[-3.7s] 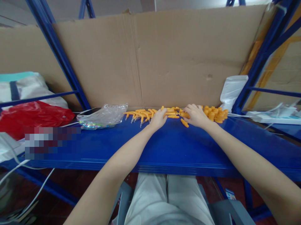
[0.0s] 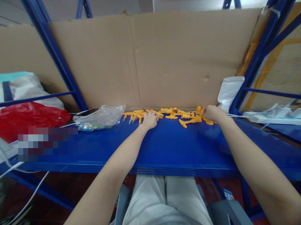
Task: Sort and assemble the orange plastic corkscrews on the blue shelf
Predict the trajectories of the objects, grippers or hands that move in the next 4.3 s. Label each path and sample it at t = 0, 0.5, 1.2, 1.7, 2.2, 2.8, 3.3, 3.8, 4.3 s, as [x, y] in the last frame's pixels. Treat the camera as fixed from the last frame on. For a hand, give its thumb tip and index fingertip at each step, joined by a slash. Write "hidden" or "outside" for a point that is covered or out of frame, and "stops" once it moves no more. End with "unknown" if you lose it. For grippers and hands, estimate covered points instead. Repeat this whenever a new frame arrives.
orange T-handle corkscrew: [183, 123] [183, 123] [177, 119] [168, 115] [165, 113] [166, 114] stops
orange corkscrew sheath: [195, 120] [191, 120] [186, 119] [182, 115] [180, 113] [182, 113] [182, 114] [183, 114] [181, 112]
left hand: [155, 118]/[160, 116] [157, 118]/[159, 116] [170, 117]/[171, 118] [169, 115]/[168, 117] [166, 113]/[166, 114] [166, 114]/[167, 116] stops
right hand: [203, 114]/[203, 114] [190, 122]/[183, 119] [185, 119]/[183, 120] [180, 117]/[179, 113] [182, 112]/[182, 113] [185, 116]/[182, 111] [181, 117]/[181, 111] [182, 116]/[181, 113] [184, 113]/[181, 110]

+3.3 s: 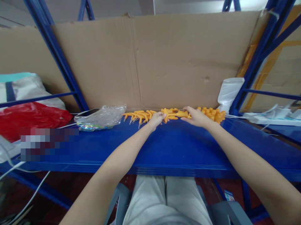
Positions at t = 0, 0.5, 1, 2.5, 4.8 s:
right hand: [182, 117]/[181, 111] [183, 117]/[181, 114] [184, 114]/[181, 111] [188, 114]/[184, 113] unknown

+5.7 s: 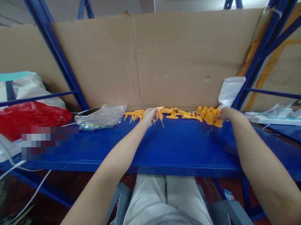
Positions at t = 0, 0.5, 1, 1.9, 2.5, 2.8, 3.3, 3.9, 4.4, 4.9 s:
orange T-handle corkscrew: [183, 116] [183, 116] [183, 116] [184, 119] [183, 122] [173, 118] [173, 109] [165, 114] [163, 114] [163, 114]
orange corkscrew sheath: [191, 117] [191, 117] [191, 117] [195, 125] [190, 126] [183, 116] [177, 120] [180, 115] [178, 115] [177, 113]
left hand: [158, 109]/[158, 110] [156, 113]/[155, 113] [156, 116]/[155, 116] [165, 116]/[166, 113] [182, 128]/[185, 121] [178, 119]/[178, 117] [169, 111]/[171, 112] [167, 110]/[167, 114] [166, 110]/[166, 114] [164, 110]/[166, 114]

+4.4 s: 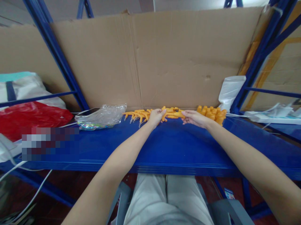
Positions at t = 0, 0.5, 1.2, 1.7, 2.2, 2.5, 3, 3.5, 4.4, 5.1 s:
orange corkscrew sheath: [179, 114] [177, 113] [184, 116] [181, 113] [180, 119] [182, 116] [180, 112] [180, 116] [181, 115] [189, 113]
left hand: [166, 110]/[166, 113] [165, 109]/[166, 113] [172, 113]/[170, 113] [168, 111]/[168, 114] [171, 117]/[172, 115] [171, 115]/[171, 115] [168, 111]/[170, 113] [166, 112]/[167, 115] [166, 113]/[168, 116] [162, 111]/[166, 115]
right hand: [179, 113]/[181, 115] [177, 113]/[180, 113] [180, 120]/[178, 117] [182, 115]/[180, 113] [179, 122]/[177, 120] [180, 118]/[177, 116] [180, 112]/[179, 113] [180, 116]/[178, 113] [182, 117]/[178, 114] [190, 115]/[186, 109]

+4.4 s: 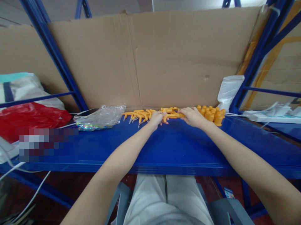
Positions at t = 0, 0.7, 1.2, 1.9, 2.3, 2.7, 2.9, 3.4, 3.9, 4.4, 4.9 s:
orange T-handle corkscrew: [165, 116] [161, 116] [161, 116] [162, 116] [159, 112] [155, 112] [154, 114] hidden hidden hidden hidden
orange corkscrew sheath: [180, 115] [188, 113] [199, 110] [204, 111] [204, 112] hidden hidden hidden hidden hidden hidden
left hand: [165, 113]/[167, 116] [162, 111]/[165, 115] [162, 111]/[166, 115] [162, 112]/[165, 116] [160, 110]/[162, 112] [155, 108]/[155, 110] [158, 111]/[155, 112] [159, 115]/[156, 112] [165, 119]/[163, 115] stops
right hand: [181, 117]/[177, 114] [189, 115]/[185, 109] [198, 113]/[197, 108] [199, 114]/[201, 112] [201, 116]/[201, 113] [196, 114]/[197, 111] [193, 113]/[192, 112] [187, 118]/[186, 116] [184, 120]/[180, 117] [181, 119]/[180, 115] [185, 117]/[185, 110]

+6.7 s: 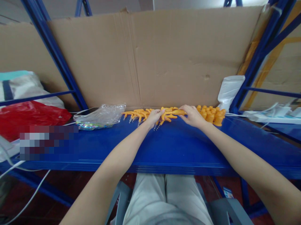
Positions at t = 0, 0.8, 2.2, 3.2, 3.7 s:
orange corkscrew sheath: [179, 112] [177, 112] [179, 111] [179, 113] [197, 106]
left hand: [164, 110]/[164, 116] [162, 110]/[163, 112] [162, 109]/[165, 114] [164, 112]/[167, 113] [158, 109]/[159, 112]
right hand: [179, 115]/[177, 111] [179, 114]/[178, 110] [182, 113]/[178, 110] [179, 113]/[176, 113] [194, 108]/[195, 105]

